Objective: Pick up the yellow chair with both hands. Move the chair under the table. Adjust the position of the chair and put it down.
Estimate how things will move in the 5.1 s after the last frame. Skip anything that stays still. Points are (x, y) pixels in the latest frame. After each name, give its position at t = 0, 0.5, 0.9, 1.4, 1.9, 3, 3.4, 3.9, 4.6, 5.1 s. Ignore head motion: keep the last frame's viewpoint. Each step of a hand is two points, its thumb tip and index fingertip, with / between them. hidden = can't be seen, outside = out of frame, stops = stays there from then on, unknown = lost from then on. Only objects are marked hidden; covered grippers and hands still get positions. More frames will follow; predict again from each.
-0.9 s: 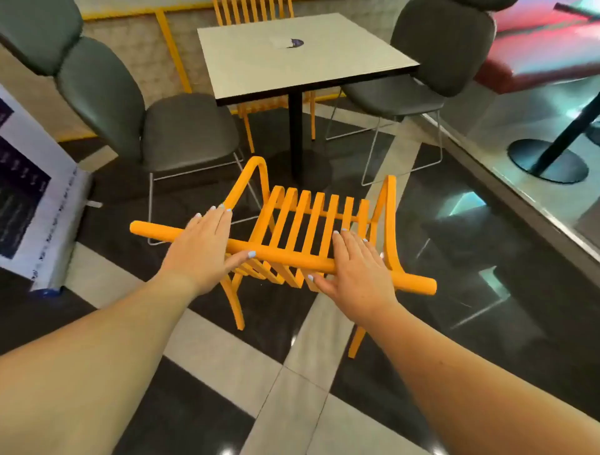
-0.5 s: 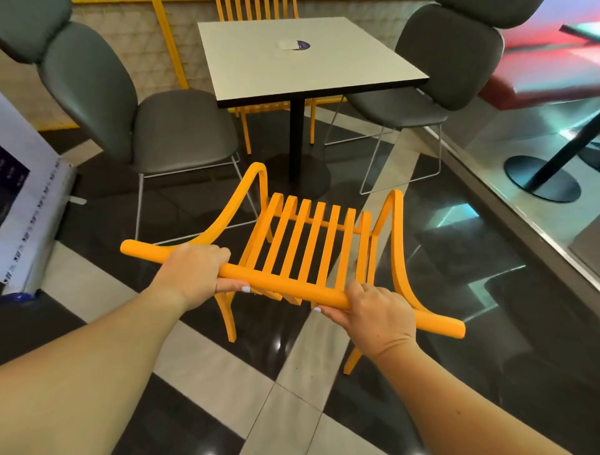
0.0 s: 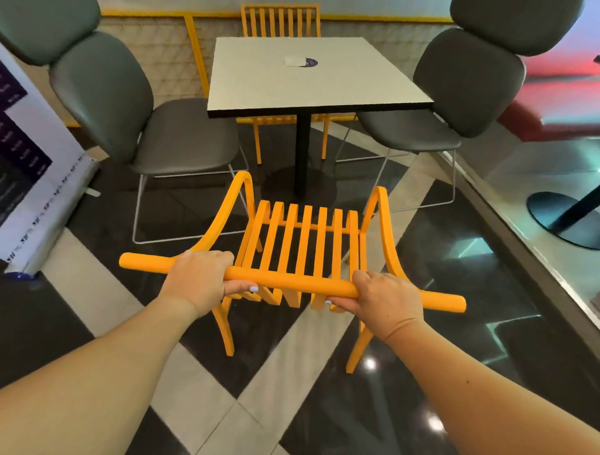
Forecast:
yellow slatted armchair: (300, 261) (381, 220) (373, 175) (363, 136) (347, 121) (339, 127) (342, 126) (344, 127) (344, 126) (346, 120)
left hand: (255, 281)/(226, 278) (357, 243)/(329, 245) (359, 194)/(332, 197) (352, 150)/(329, 155) (340, 128)/(317, 136) (261, 130)/(259, 144) (265, 131)/(265, 148) (261, 132)/(265, 147) (273, 142)/(269, 140) (344, 122)/(328, 132)
right hand: (330, 296)/(362, 294) (416, 246)/(435, 240) (404, 198)/(421, 195) (391, 154)/(404, 153) (373, 142)/(388, 136) (403, 120)/(410, 134) (406, 116)/(412, 134) (405, 117)/(412, 138) (404, 114)/(413, 134) (364, 136)/(377, 138)

